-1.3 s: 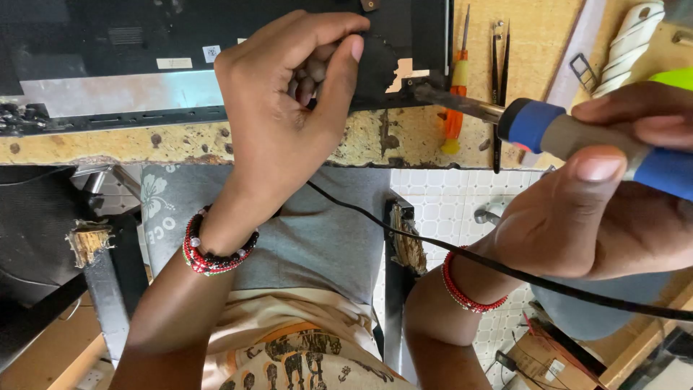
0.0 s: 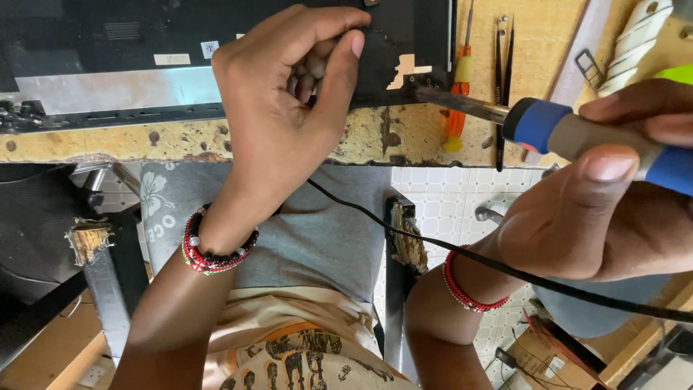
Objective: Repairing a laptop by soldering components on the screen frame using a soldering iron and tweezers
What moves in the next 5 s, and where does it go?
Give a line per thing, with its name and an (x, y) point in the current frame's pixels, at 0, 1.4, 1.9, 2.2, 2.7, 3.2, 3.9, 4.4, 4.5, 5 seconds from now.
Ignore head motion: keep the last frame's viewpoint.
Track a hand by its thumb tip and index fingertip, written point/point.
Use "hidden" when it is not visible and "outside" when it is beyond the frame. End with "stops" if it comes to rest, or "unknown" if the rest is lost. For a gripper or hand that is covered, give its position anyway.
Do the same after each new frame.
blue and grey soldering iron: (539, 126) (544, 123) (540, 121) (542, 121) (637, 139) outside outside outside outside outside
black tweezers: (502, 89) (502, 89) (502, 89) (502, 89) (502, 89) (502, 89) (497, 103) (377, 45) (350, 60) (347, 267)
round black plastic scrap: (374, 50) (374, 50) (373, 51) (374, 51) (333, 43) (307, 34) (273, 22) stops
left hand: (357, 30)/(368, 30) (354, 29)/(366, 28) (354, 28)/(366, 29) (354, 26)/(366, 30) (315, 11)/(326, 0) (332, 2)/outside (497, 165)/(507, 172) (378, 160)/(352, 144) (347, 170)/(318, 174) (348, 277)/(356, 283)
right hand: (618, 156)/(648, 129) (629, 151)/(646, 121) (624, 144)/(644, 122) (624, 144)/(648, 120) outside outside outside outside outside outside

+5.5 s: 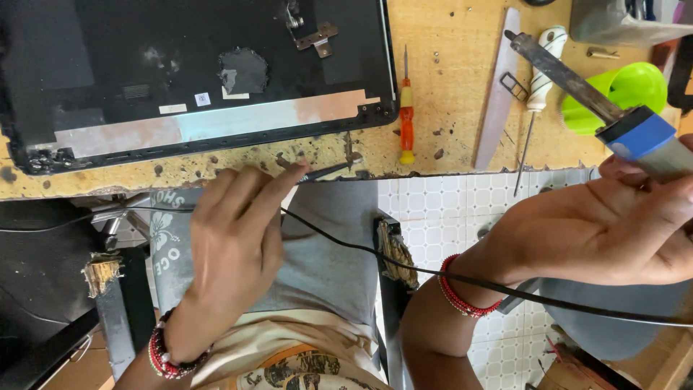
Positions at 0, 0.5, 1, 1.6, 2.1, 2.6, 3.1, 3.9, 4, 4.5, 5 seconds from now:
blue and grey soldering iron: (639, 134) (630, 128) (628, 130) (628, 130) (625, 129) (612, 125) (612, 126) (616, 125) (615, 125) stops
black tweezers: (306, 178) (291, 162) (303, 161) (316, 155) (315, 153) (306, 169) (316, 177) (321, 173) (321, 173) (323, 173) (324, 162)
left hand: (258, 208)/(297, 164) (289, 163)/(291, 156) (290, 159)/(304, 149) (283, 160)/(312, 142) (289, 155)/(308, 146) (278, 179)/(306, 165) (317, 180)/(316, 175) (318, 180)/(316, 179) (321, 178)/(316, 175) (320, 179)/(312, 187) (320, 166)/(320, 168)
right hand: outside/(658, 177) (681, 187)/(636, 182) (682, 184)/(639, 195) (677, 187)/(655, 191) (672, 178)/(632, 205) (659, 176)/(623, 189) (655, 177)/(611, 198) (655, 177)/(618, 188) (656, 174)/(619, 184) (648, 176)/(618, 173) (643, 182)/(618, 184)

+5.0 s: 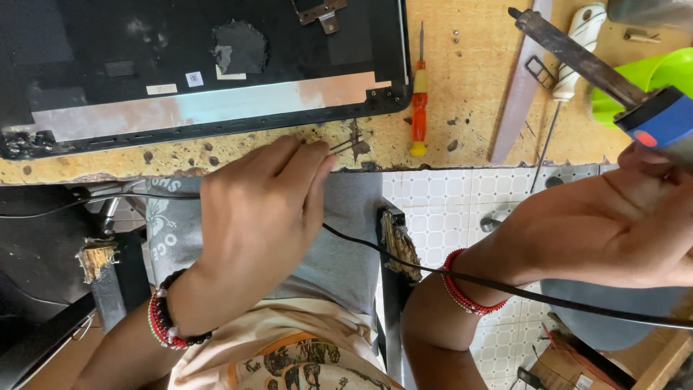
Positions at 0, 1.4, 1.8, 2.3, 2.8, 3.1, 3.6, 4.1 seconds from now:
blue and grey soldering iron: (659, 119) (495, 101) (488, 103) (483, 105) (493, 107) (581, 114) (665, 136) (685, 131)
black tweezers: (329, 152) (340, 119) (339, 120) (334, 121) (327, 131) (218, 31) (176, 16) (176, 16)
metal laptop hinge: (317, 11) (317, 11) (317, 11) (317, 11) (317, 11) (317, 11) outside outside
left hand: (325, 157)/(325, 159) (333, 125)/(330, 127) (333, 126)/(329, 126) (327, 129)/(325, 125) (321, 137)/(317, 125) (199, 39)/(197, 31) (283, 18)/(317, 2) outside
right hand: (691, 188)/(661, 189) (557, 105)/(581, 86) (551, 109)/(577, 94) (541, 112)/(571, 96) (556, 121)/(589, 99) (685, 162)/(576, 177) outside outside/(648, 207)

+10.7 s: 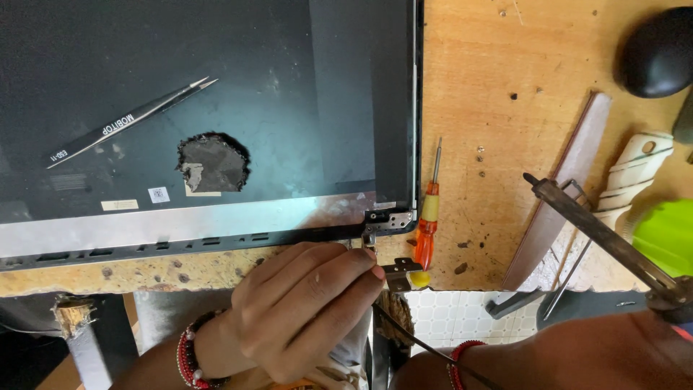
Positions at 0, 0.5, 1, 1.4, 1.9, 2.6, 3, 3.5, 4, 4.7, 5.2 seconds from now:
blue and grey soldering iron: hidden hidden outside outside outside (560, 374) (503, 345) (499, 332) (502, 330) (507, 322) (502, 330)
black tweezers: (130, 121) (130, 121) (130, 121) (97, 100) (277, 266) (317, 244) stops
metal laptop hinge: (381, 249) (360, 231) (318, 132) stops
left hand: (383, 289)/(377, 277) (356, 273)/(351, 267) (271, 210)/(271, 174) (53, 129)/(62, 118) (268, 293)/(292, 288) (295, 275)/(304, 271) (293, 269)/(307, 266) (297, 273)/(304, 266) (294, 270)/(303, 267) (287, 266)/(299, 264) (287, 268)/(300, 264)

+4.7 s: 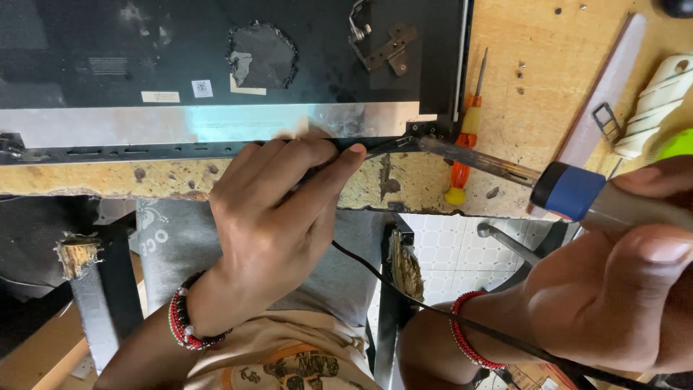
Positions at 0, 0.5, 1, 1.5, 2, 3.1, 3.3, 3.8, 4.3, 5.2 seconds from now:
blue and grey soldering iron: (572, 192) (572, 190) (564, 191) (556, 193) (557, 190) (540, 175) (535, 174) (549, 168) (554, 161) (539, 172)
black tweezers: (366, 152) (366, 152) (358, 155) (356, 159) (336, 156) (307, 146) (306, 144) (307, 143) (315, 145) (311, 147)
left hand: (346, 154)/(358, 152) (346, 156)/(358, 153) (338, 158)/(354, 156) (332, 162)/(352, 155) (327, 167)/(326, 149) (298, 160)/(309, 151) (299, 160)/(308, 149) (299, 159)/(309, 147) stops
right hand: (681, 239)/(640, 207) (682, 234)/(649, 200) (664, 224)/(661, 196) (656, 235)/(673, 201) (658, 226)/(658, 192) (634, 205)/(692, 163) (626, 203)/(679, 169) (646, 182)/(675, 156) (651, 166)/(681, 143) (632, 184)/(665, 161)

